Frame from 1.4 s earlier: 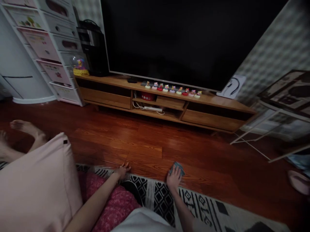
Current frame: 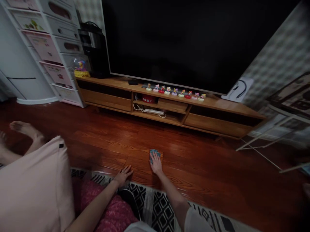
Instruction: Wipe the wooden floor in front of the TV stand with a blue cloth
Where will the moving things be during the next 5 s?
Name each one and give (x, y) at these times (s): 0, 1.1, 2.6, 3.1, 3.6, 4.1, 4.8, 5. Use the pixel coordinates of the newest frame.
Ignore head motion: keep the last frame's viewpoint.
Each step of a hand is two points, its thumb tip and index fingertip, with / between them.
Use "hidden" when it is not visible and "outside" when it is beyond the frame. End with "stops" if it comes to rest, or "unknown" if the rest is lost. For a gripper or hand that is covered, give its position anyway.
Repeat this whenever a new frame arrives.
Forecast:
blue cloth: (155, 157) (180, 166) (178, 169) (151, 168) (161, 178) (178, 169) (156, 160) (150, 173)
right hand: (151, 161)/(151, 154) (173, 167)/(176, 161) (171, 170)/(173, 164) (146, 174)/(146, 166) (154, 183)/(155, 173) (172, 171)/(174, 165) (151, 164)/(151, 157) (145, 182)/(143, 172)

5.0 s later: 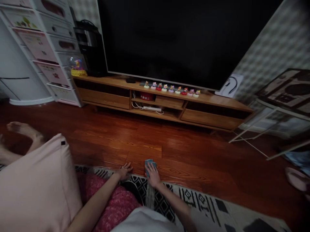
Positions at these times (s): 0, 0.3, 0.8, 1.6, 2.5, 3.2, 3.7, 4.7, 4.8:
blue cloth: (150, 166) (149, 167) (149, 167) (147, 169) (148, 172) (148, 171) (145, 156) (149, 171) (149, 172)
right hand: (146, 175)/(144, 166) (145, 174)/(143, 166) (146, 176)/(143, 167) (144, 180)/(141, 170) (144, 183)/(141, 173) (144, 182)/(141, 172) (140, 163)/(140, 155) (144, 181)/(142, 171) (144, 183)/(143, 172)

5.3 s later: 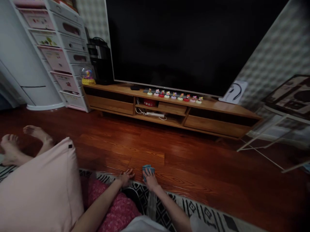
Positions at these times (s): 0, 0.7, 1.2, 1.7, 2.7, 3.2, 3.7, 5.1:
blue cloth: (148, 171) (158, 169) (167, 166) (155, 180) (172, 170) (156, 175) (178, 168) (171, 170)
right hand: (143, 181)/(142, 171) (152, 176)/(152, 167) (162, 169)/(164, 163) (150, 190)/(149, 180) (166, 174)/(167, 167) (152, 185)/(150, 176) (171, 168)/(175, 163) (167, 176)/(166, 167)

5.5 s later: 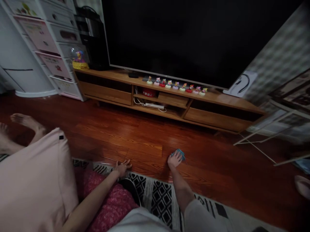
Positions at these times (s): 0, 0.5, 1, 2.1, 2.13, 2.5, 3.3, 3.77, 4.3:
blue cloth: (178, 155) (144, 156) (187, 169) (196, 164) (195, 162) (156, 137) (186, 151) (160, 160) (185, 167)
left hand: (125, 174)/(132, 166) (127, 173)/(132, 166) (126, 173)/(133, 166) (128, 170)/(130, 157) (128, 170)/(130, 158) (128, 171)/(130, 159) (127, 172)/(130, 158) (127, 170)/(129, 157) (125, 174)/(129, 162)
right hand: (172, 155)/(176, 150) (141, 164)/(138, 156) (179, 169)/(185, 163) (188, 160)/(195, 159) (186, 158)/(192, 156) (150, 140)/(153, 135) (180, 151)/(184, 148) (155, 167)/(157, 158) (181, 172)/(181, 164)

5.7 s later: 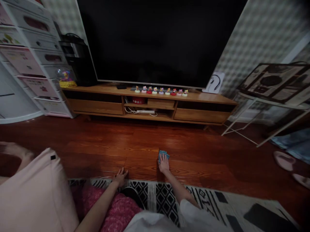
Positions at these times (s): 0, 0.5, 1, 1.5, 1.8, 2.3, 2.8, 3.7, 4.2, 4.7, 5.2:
blue cloth: (163, 157) (155, 169) (149, 171) (152, 159) (148, 174) (146, 165) (146, 160) (149, 162) (148, 161) (148, 175) (145, 164)
right hand: (159, 161)/(160, 154) (151, 177)/(150, 168) (147, 182)/(144, 172) (147, 165)/(148, 158) (142, 184)/(142, 173) (141, 174)/(141, 164) (141, 167)/(141, 159) (144, 168)/(144, 161) (143, 167)/(143, 160) (144, 185)/(142, 176) (140, 172)/(139, 164)

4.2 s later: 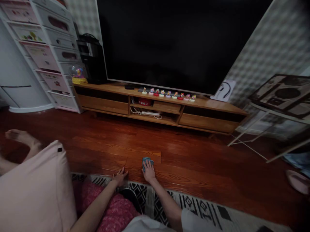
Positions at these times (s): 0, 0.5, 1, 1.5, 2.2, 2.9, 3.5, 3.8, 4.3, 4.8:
blue cloth: (148, 164) (147, 178) (145, 167) (148, 161) (156, 173) (178, 167) (180, 160) (185, 161) (144, 156) (197, 173)
left hand: (126, 185)/(128, 172) (126, 184)/(128, 172) (124, 184)/(128, 172) (124, 184)/(127, 172) (124, 180)/(128, 172) (133, 184)/(139, 173) (136, 190)/(141, 174) stops
right hand: (143, 169)/(143, 162) (142, 188)/(141, 178) (139, 174)/(139, 165) (144, 167)/(144, 159) (148, 178)/(151, 169) (170, 168)/(174, 163) (176, 163)/(178, 157) (178, 161)/(183, 156) (144, 165)/(139, 156) (190, 175)/(195, 169)

